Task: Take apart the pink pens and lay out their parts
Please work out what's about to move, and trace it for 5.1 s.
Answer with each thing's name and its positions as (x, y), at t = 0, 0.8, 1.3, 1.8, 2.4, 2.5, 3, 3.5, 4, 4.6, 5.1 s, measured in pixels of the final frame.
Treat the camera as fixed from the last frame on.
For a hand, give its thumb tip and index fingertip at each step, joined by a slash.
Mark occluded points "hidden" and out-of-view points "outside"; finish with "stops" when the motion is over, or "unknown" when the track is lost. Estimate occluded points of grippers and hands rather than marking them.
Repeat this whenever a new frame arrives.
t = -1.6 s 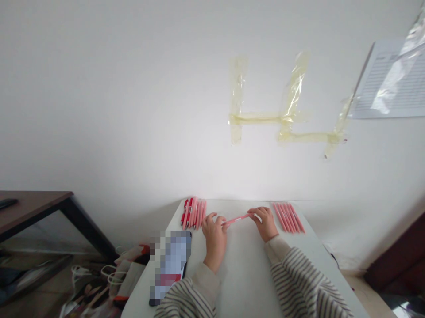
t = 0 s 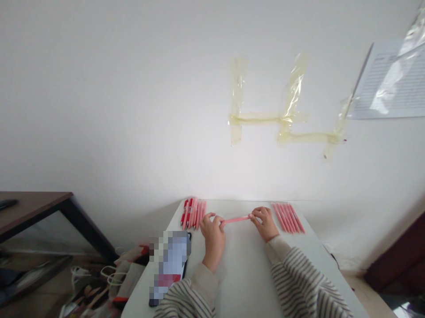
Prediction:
pink pen: (236, 219) (244, 219) (256, 223) (257, 223) (257, 224) (257, 223) (258, 223) (258, 221) (260, 216) (274, 210) (273, 213)
left hand: (220, 222)/(223, 222) (233, 225)/(233, 225) (235, 233)/(237, 227) (235, 235)/(237, 227) unknown
right hand: (249, 215)/(249, 218) (257, 208)/(255, 213) (268, 203)/(262, 209) (269, 205)/(270, 214) (270, 205)/(268, 211) (269, 206)/(268, 211) (270, 206)/(268, 210) (270, 206)/(268, 210) (264, 209)/(265, 204) (274, 210)/(273, 212) (273, 212)/(271, 210)

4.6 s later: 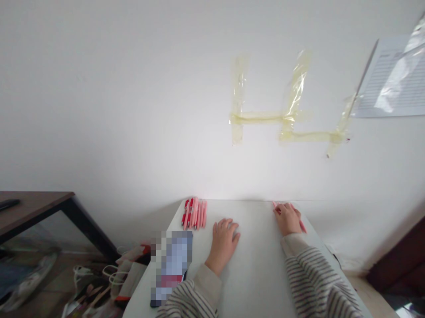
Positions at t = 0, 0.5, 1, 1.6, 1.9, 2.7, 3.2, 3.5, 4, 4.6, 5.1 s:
pink pen with white refill: (201, 214) (201, 214) (201, 214) (201, 214) (201, 214) (223, 222) (233, 221) (236, 223) (239, 220) stops
left hand: (237, 234)/(239, 227) (237, 235)/(239, 227) (237, 235)/(239, 227) (222, 225)/(222, 219) (220, 224)/(215, 218) (215, 224)/(217, 222) (221, 225)/(224, 222) (227, 225)/(229, 223) (225, 225)/(227, 222) (225, 225)/(227, 224) (224, 225)/(228, 226)
right hand: (276, 209)/(275, 212) (275, 212)/(273, 210) (275, 214)/(272, 210) (252, 222)/(245, 215) (248, 225)/(243, 218) (250, 225)/(243, 218) (249, 221)/(244, 215) (248, 222)/(244, 219) (253, 216)/(250, 216) stops

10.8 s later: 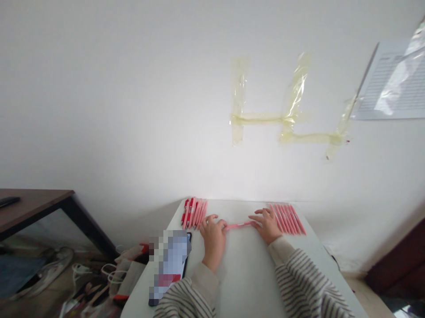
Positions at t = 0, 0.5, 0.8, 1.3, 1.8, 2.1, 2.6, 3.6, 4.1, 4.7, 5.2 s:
pink pen with white refill: (238, 226) (237, 225) (238, 225) (237, 226) (237, 225) (237, 224) (232, 221) (222, 216) (221, 218) (221, 216) (222, 214)
left hand: (225, 228)/(226, 227) (223, 226)/(225, 226) (225, 228)/(226, 227) (223, 226)/(224, 226) (223, 227)/(225, 226) (223, 225)/(224, 225) (219, 224)/(222, 223) (215, 222)/(214, 222) (218, 224)/(215, 224) (225, 226)/(226, 223) (234, 231)/(235, 231)
right hand: (253, 222)/(249, 218) (252, 224)/(249, 221) (253, 221)/(248, 217) (252, 224)/(249, 223) (252, 223)/(248, 223) (253, 220)/(250, 220) (256, 215)/(254, 214) (258, 213)/(256, 213) (257, 215)/(255, 215) (253, 217)/(251, 217) (251, 219)/(247, 220)

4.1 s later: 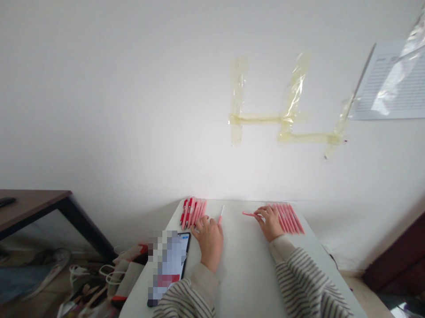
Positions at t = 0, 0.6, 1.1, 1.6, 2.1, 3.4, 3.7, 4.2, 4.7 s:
pink pen barrel: (250, 215) (247, 218) (245, 223) stops
left hand: (217, 224)/(215, 224) (225, 226)/(225, 223) (234, 231)/(235, 230) (234, 229)/(235, 227) (230, 226)/(229, 228) (236, 227)/(236, 226) stops
right hand: (256, 214)/(254, 214) (252, 216)/(250, 217) (250, 218)/(246, 220) (250, 219)/(246, 220) (252, 219)/(249, 219) (251, 220)/(248, 220) (253, 219)/(249, 220) (254, 220)/(248, 220) (254, 221)/(246, 216)

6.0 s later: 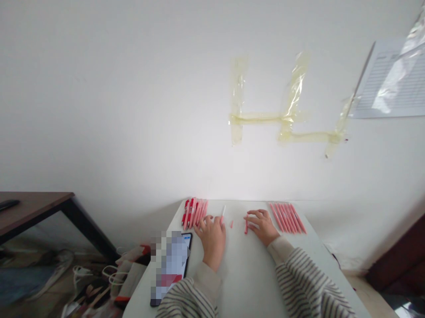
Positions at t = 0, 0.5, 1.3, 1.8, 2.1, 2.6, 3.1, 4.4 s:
pink pen with white refill: (222, 216) (223, 216) (222, 217) (227, 214) (234, 220) stops
left hand: (221, 223)/(220, 220) (219, 223)/(219, 223) (219, 222)/(219, 223) (222, 221)/(222, 221) (226, 223)/(227, 223) (227, 223)/(230, 224) (224, 224)/(226, 223) (224, 224)/(226, 223)
right hand: (250, 225)/(244, 219) (249, 225)/(244, 218) (255, 222)/(248, 216) (254, 220)/(248, 214) (253, 218)/(248, 211) (251, 219)/(248, 220) (253, 217)/(250, 218) (254, 215)/(251, 215)

